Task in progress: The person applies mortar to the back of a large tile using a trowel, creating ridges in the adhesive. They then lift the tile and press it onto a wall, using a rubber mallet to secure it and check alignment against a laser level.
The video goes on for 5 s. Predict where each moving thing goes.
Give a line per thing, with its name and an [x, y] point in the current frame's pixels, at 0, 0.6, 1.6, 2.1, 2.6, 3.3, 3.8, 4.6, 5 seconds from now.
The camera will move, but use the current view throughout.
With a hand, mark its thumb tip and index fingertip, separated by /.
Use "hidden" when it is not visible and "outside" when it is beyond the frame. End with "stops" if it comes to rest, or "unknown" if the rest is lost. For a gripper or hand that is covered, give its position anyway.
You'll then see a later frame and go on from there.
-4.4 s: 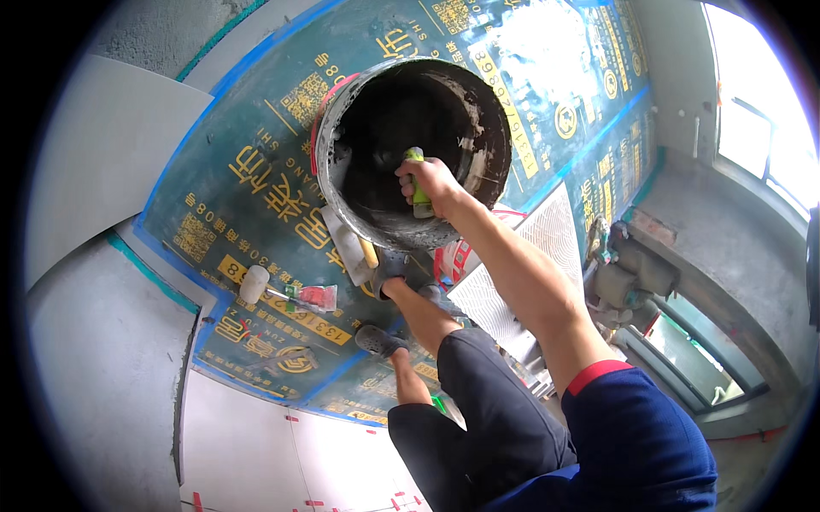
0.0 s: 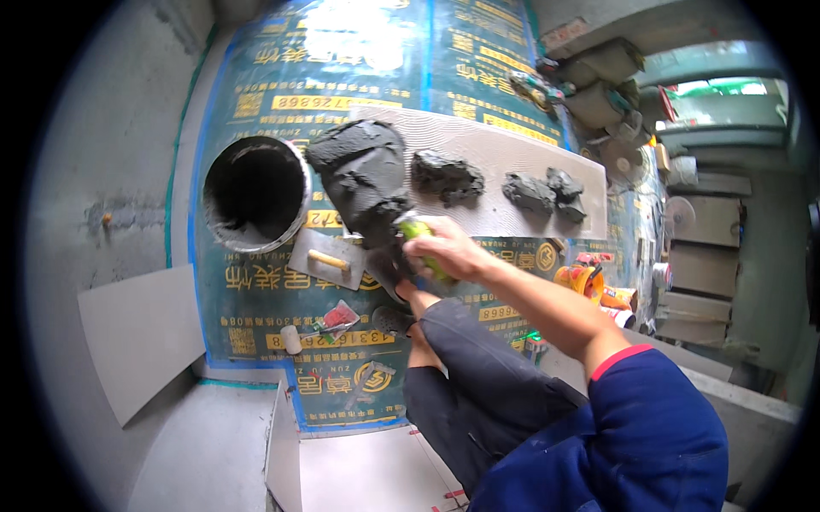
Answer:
green-handled trowel: [382, 205] [535, 177] [580, 216] [568, 224] [559, 224] [584, 226] [565, 196] [582, 222] [601, 201]
right hand: [407, 247]/[410, 249] [533, 222]/[539, 214] [588, 221]/[586, 231] [581, 245]/[587, 242] [558, 233]/[553, 245] [587, 234]/[587, 242] [571, 215]/[577, 219] [589, 227]/[587, 242] [605, 212]/[602, 223]

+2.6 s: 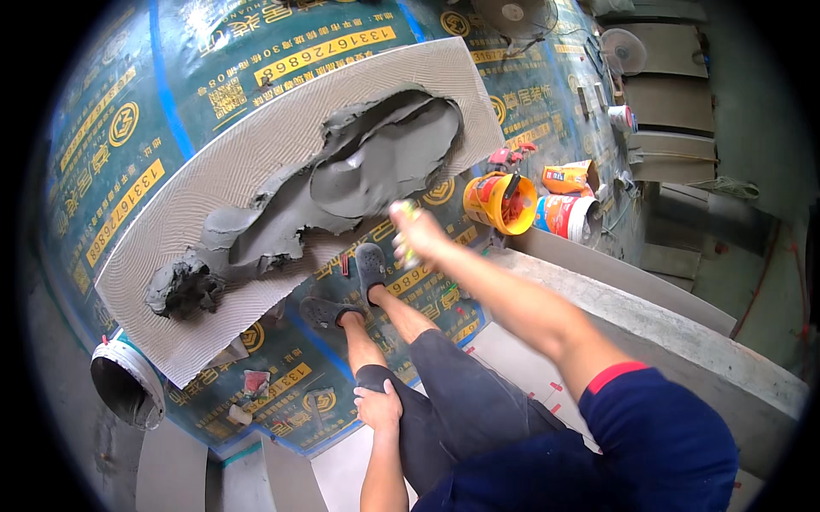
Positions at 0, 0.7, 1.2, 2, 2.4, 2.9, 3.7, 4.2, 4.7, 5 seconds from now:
green-handled trowel: [391, 189] [447, 157] [389, 131] [445, 147] [476, 90] [479, 81] [460, 55] [463, 31] [379, 61] [400, 112]
left hand: [387, 383]/[352, 393] [377, 386]/[345, 393] [381, 379]/[350, 389] [406, 369]/[376, 383] [406, 368]/[374, 381] [408, 371]/[376, 382] [416, 367]/[385, 382] [421, 366]/[393, 381] [422, 362]/[393, 378] [416, 364]/[389, 378]
right hand: [392, 210]/[396, 226] [456, 170]/[464, 179] [408, 161]/[429, 152] [460, 153]/[468, 173] [487, 107]/[492, 122] [488, 93]/[490, 106] [476, 73]/[480, 80] [468, 49]/[480, 52] [402, 72]/[412, 79] [421, 113]/[426, 137]

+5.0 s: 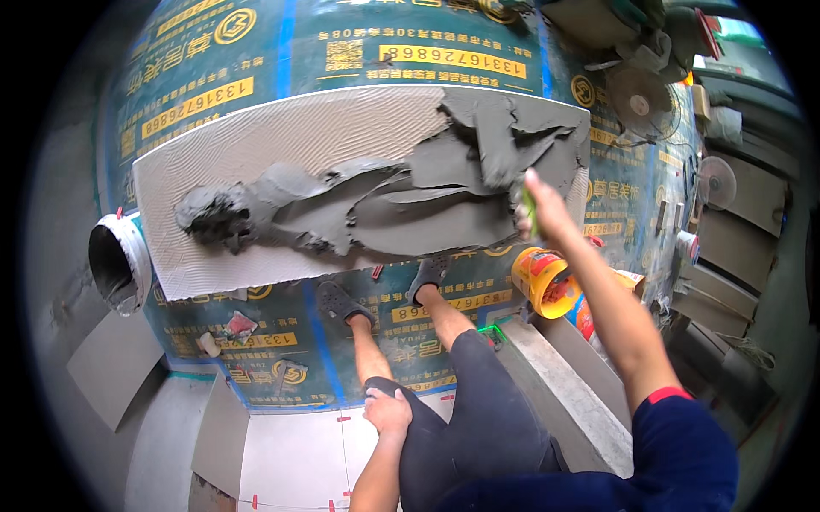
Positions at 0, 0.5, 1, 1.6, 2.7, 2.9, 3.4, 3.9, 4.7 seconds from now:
green-handled trowel: [502, 159] [396, 208] [428, 234] [520, 240] [549, 265] [498, 239] [450, 291] [471, 279] [354, 281]
left hand: [396, 393]/[365, 392] [373, 394]/[345, 389] [359, 395]/[333, 390] [358, 394]/[330, 388] [369, 399]/[339, 393] [371, 398]/[341, 392] [371, 399]/[342, 394] [382, 401]/[352, 399] [359, 419]/[337, 419]
right hand: [522, 171]/[514, 195] [404, 241]/[433, 232] [442, 252]/[438, 278] [530, 251]/[518, 274] [549, 287]/[532, 298] [511, 277]/[497, 287] [477, 321]/[479, 317] [487, 313]/[489, 303] [384, 322]/[386, 314]

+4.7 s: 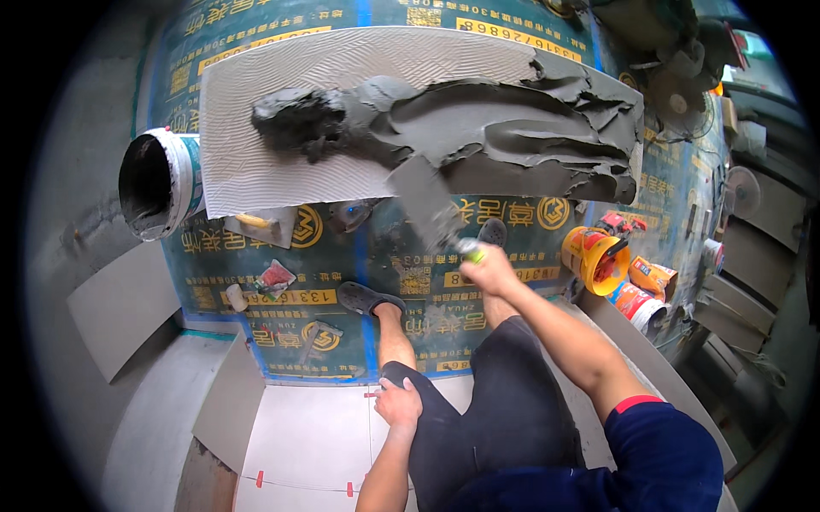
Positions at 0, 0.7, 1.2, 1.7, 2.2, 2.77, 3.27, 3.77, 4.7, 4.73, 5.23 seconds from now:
green-handled trowel: [436, 215] [410, 226] [578, 215] [389, 245] [311, 247] [438, 195] [282, 234] [299, 159] [443, 148] [424, 144] [450, 172]
left hand: [406, 381]/[379, 381] [384, 382]/[361, 378] [371, 375]/[351, 375] [353, 375]/[326, 373] [321, 380]/[302, 374] [319, 379]/[301, 372] [324, 388]/[307, 380] [323, 376]/[305, 370] [321, 371]/[304, 365] [323, 371]/[306, 365] [313, 364]/[295, 357]
right hand: [463, 261]/[464, 254] [424, 274]/[433, 271] [538, 238]/[543, 242] [372, 290]/[386, 285] [303, 291]/[315, 284] [405, 238]/[418, 235] [271, 284]/[282, 279] [303, 203]/[315, 215] [449, 164]/[443, 197] [430, 163]/[424, 197] [455, 199]/[488, 205]

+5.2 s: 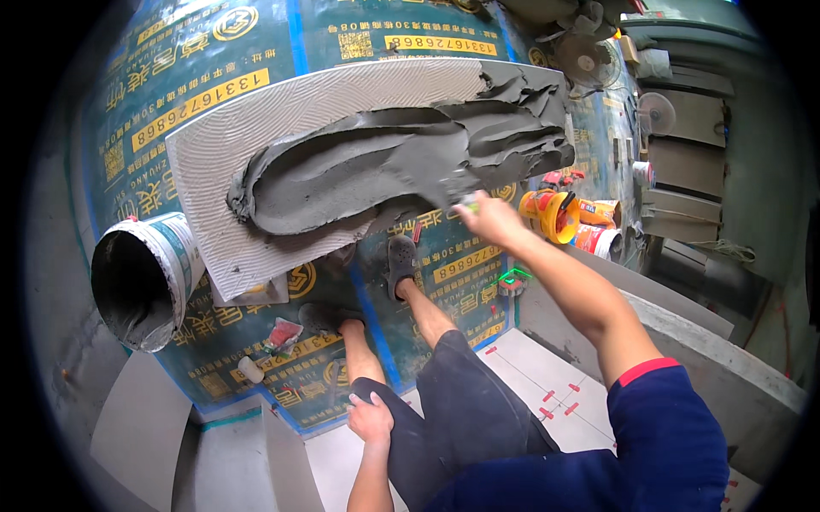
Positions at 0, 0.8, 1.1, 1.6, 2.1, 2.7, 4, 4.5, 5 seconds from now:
green-handled trowel: [443, 187] [363, 208] [419, 159] [307, 157] [366, 160] [474, 126] [451, 73] [477, 82] [449, 48]
left hand: [372, 395]/[350, 397] [374, 396]/[352, 397] [384, 396]/[362, 398] [381, 397]/[360, 400] [371, 397]/[351, 400] [380, 384]/[359, 390] [389, 377]/[365, 388] [398, 374]/[374, 387] [395, 379]/[371, 393]
right hand: [458, 208]/[480, 205] [381, 234]/[405, 221] [423, 175]/[423, 203] [326, 185]/[353, 169] [387, 185]/[417, 179] [480, 149]/[493, 159] [466, 92]/[479, 98] [497, 107]/[502, 112] [455, 60]/[463, 69]

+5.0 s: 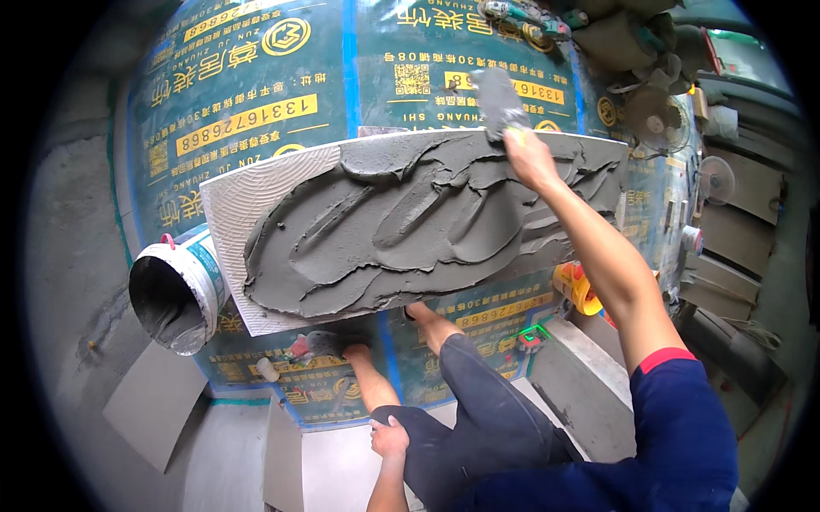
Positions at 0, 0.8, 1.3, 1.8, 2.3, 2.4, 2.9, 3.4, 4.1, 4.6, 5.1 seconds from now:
green-handled trowel: [505, 113] [435, 208] [297, 274] [293, 207] [307, 199] [288, 237] [357, 137] [295, 218] [272, 238] [330, 230] [526, 206]
left hand: [391, 418]/[368, 422] [357, 418]/[340, 417] [367, 418]/[349, 415] [369, 419]/[353, 416] [368, 417]/[354, 416] [367, 418]/[352, 418] [373, 415]/[355, 415] [374, 415]/[357, 414] [368, 416]/[355, 415] [357, 418]/[345, 416] [353, 417]/[338, 416]
right hand: [509, 131]/[518, 137] [446, 239]/[463, 242] [314, 299]/[330, 298] [320, 230]/[341, 211] [333, 228]/[358, 211] [306, 255]/[335, 252] [371, 166]/[400, 157] [321, 236]/[346, 230] [285, 264]/[312, 251] [342, 246]/[346, 256] [526, 233]/[541, 234]

